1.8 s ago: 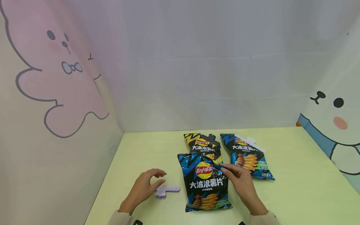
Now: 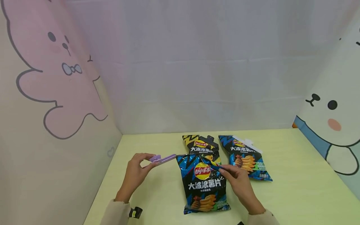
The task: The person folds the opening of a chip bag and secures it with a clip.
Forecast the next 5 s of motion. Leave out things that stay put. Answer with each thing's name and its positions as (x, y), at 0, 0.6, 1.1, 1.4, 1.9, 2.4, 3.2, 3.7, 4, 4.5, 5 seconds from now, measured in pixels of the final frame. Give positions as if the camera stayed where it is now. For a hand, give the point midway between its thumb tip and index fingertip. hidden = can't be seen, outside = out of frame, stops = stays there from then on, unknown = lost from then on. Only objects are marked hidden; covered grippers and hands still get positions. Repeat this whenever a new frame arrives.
blue and black chip bag: (204, 184) (202, 185) (202, 185) (201, 185) (200, 186) (198, 186) (196, 186) (196, 186) (195, 187) (192, 186) (180, 173)
purple bag clip: (160, 160) (177, 153) (185, 149) (189, 154) (196, 157) (201, 160) (201, 159) (198, 160) (196, 160) (195, 159) (184, 147)
left hand: (156, 161) (174, 151) (183, 146) (187, 148) (194, 153) (200, 155) (201, 153) (165, 157) (179, 186) (181, 190) (168, 181)
right hand: (219, 168) (217, 168) (215, 167) (214, 167) (213, 168) (214, 168) (211, 166) (212, 168) (211, 168) (209, 167) (198, 156)

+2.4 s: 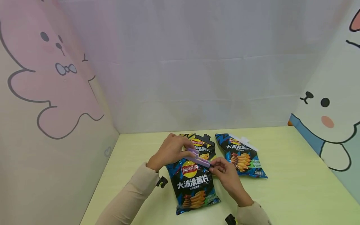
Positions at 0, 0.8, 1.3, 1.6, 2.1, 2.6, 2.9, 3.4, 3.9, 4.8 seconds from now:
blue and black chip bag: (193, 184) (192, 185) (191, 184) (191, 185) (188, 185) (176, 172) (170, 166) (162, 158) (159, 156) (159, 161)
purple bag clip: (195, 158) (195, 158) (193, 158) (191, 158) (190, 158) (179, 146) (174, 140) (165, 133) (163, 134) (163, 141)
left hand: (195, 154) (196, 152) (161, 156) (175, 184) (177, 188) (164, 179) (157, 174) (148, 168) (144, 164) (144, 168)
right hand: (209, 166) (207, 165) (208, 166) (206, 166) (205, 165) (193, 154) (187, 148) (178, 140) (176, 142) (174, 150)

